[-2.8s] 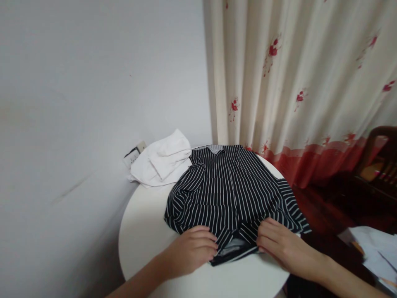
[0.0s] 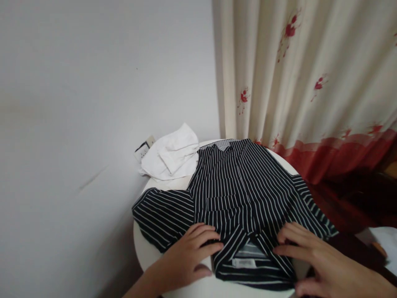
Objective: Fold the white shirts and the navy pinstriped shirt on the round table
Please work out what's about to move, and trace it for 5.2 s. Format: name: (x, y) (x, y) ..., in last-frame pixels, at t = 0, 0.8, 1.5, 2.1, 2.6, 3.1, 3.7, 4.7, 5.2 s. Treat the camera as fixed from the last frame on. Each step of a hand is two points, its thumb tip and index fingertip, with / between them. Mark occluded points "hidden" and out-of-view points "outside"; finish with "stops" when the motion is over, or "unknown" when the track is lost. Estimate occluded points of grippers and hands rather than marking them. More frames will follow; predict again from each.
navy pinstriped shirt: (239, 203) (246, 216) (235, 203) (233, 197) (232, 199) stops
left hand: (209, 269)/(222, 248) (219, 204)/(224, 196) (207, 168)/(208, 162) (191, 163)/(193, 164) (212, 156)/(211, 152) (211, 153)/(207, 150) (212, 152)/(209, 149) (206, 147)/(205, 147) (203, 147)/(202, 146)
right hand: (295, 285)/(275, 257) (306, 296)/(300, 286) (221, 167)/(219, 161) unknown

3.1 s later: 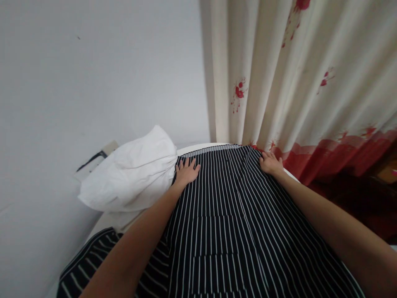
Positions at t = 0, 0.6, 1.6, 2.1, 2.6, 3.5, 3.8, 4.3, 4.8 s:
navy pinstriped shirt: (230, 230) (230, 231) (231, 228) (229, 226) (230, 224) (232, 227) (232, 227) (236, 229) (239, 246)
left hand: (199, 165)/(194, 160) (200, 165)/(196, 159) (192, 156)/(191, 156) (188, 156)/(188, 154) (198, 156)/(199, 151) (218, 164)/(214, 157) unknown
right hand: (260, 158)/(261, 153) (263, 155)/(263, 152) (252, 148)/(247, 146) (255, 148)/(257, 149) (261, 144)/(261, 144) (240, 158)/(241, 151) (262, 151)/(264, 148) (250, 181)/(251, 170) (251, 181)/(250, 170)

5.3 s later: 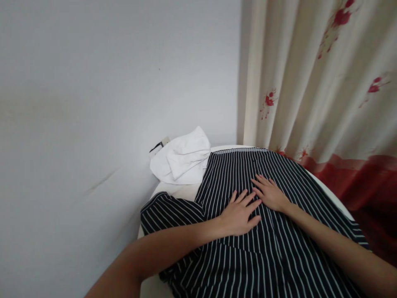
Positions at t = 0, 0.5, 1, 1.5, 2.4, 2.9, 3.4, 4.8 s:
navy pinstriped shirt: (251, 222) (253, 225) (253, 232) (252, 237) (254, 234) (256, 239) (257, 258) (263, 247)
left hand: (262, 222)/(262, 202) (251, 268)/(262, 238) (241, 246)/(246, 221) (242, 246)/(246, 221) (145, 224)/(144, 219) (145, 215)/(140, 220) (195, 206)/(197, 201) (241, 285)/(250, 266)
right hand: (254, 189)/(251, 180) (252, 190)/(251, 180) (254, 189)/(252, 179) (245, 194)/(242, 185) (246, 198)/(243, 190) (246, 198)/(243, 190) (246, 197)/(243, 189) (239, 191)/(245, 197)

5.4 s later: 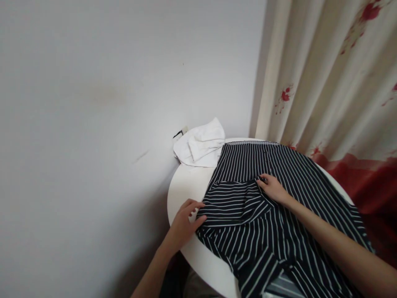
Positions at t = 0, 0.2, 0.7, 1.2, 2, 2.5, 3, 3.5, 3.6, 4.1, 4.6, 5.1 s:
navy pinstriped shirt: (270, 209) (269, 210) (272, 216) (274, 220) (269, 214) (269, 218) (270, 220) (271, 220) (271, 222) (264, 217) (266, 219) (265, 220)
left hand: (203, 216)/(206, 207) (206, 232)/(209, 211) (200, 223)/(211, 218) (197, 225)/(207, 227) (232, 208)/(237, 193) (228, 207)/(232, 193) (214, 204)/(220, 191) (225, 231)/(234, 213) (227, 220)/(235, 204) (238, 197)/(239, 184) (227, 207)/(233, 192) (211, 223)/(219, 205)
right hand: (257, 181)/(256, 180) (256, 184)/(255, 177) (233, 269)/(230, 265) (235, 281)/(228, 288) (247, 202)/(248, 189) (248, 201)/(249, 187) (248, 202)/(248, 188) (248, 201)/(249, 187) (248, 201)/(249, 187) (248, 200)/(248, 187) (247, 201)/(248, 187) (247, 204)/(245, 191)

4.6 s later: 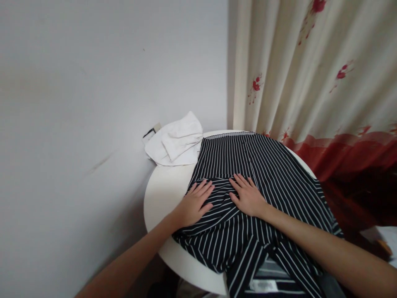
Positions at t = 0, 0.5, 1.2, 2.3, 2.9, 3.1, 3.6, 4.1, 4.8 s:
navy pinstriped shirt: (248, 207) (248, 208) (248, 211) (238, 194) (250, 201) (248, 201) (247, 201) (249, 201) (246, 199)
left hand: (211, 204)/(215, 187) (195, 224)/(202, 204) (223, 224)/(230, 204) (272, 202)/(279, 198) (271, 205)/(278, 198) (255, 184)/(254, 172) (241, 169)/(247, 167) (293, 166)/(297, 152) (268, 185)/(274, 180)
right hand: (230, 193)/(230, 180) (229, 197)/(227, 184) (228, 284)/(224, 273) (313, 216)/(306, 213) (338, 190)/(324, 169) (312, 209)/(284, 201) (342, 223)/(320, 198) (360, 218)/(348, 205) (340, 194)/(328, 188)

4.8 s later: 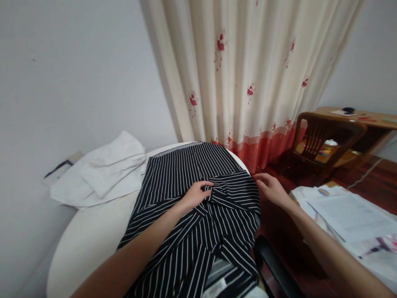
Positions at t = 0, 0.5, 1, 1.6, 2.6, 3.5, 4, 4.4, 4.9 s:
navy pinstriped shirt: (195, 214) (195, 212) (196, 212) (196, 215) (197, 215) (195, 219) (193, 204) (192, 199) (195, 195)
left hand: (212, 192)/(216, 186) (212, 198)/(217, 186) (190, 192)/(196, 183) (186, 201)/(195, 194) (197, 212)/(198, 193) outside/(219, 281) (188, 253)/(189, 252) (174, 220)/(174, 210) (139, 276)/(141, 259)
right hand: (259, 182)/(253, 179) (239, 178)/(234, 172) (217, 193)/(211, 183) (214, 199)/(210, 202) (200, 204)/(196, 191) (258, 256)/(242, 238) (238, 228)/(233, 228) (229, 198)/(227, 190) (261, 224)/(258, 213)

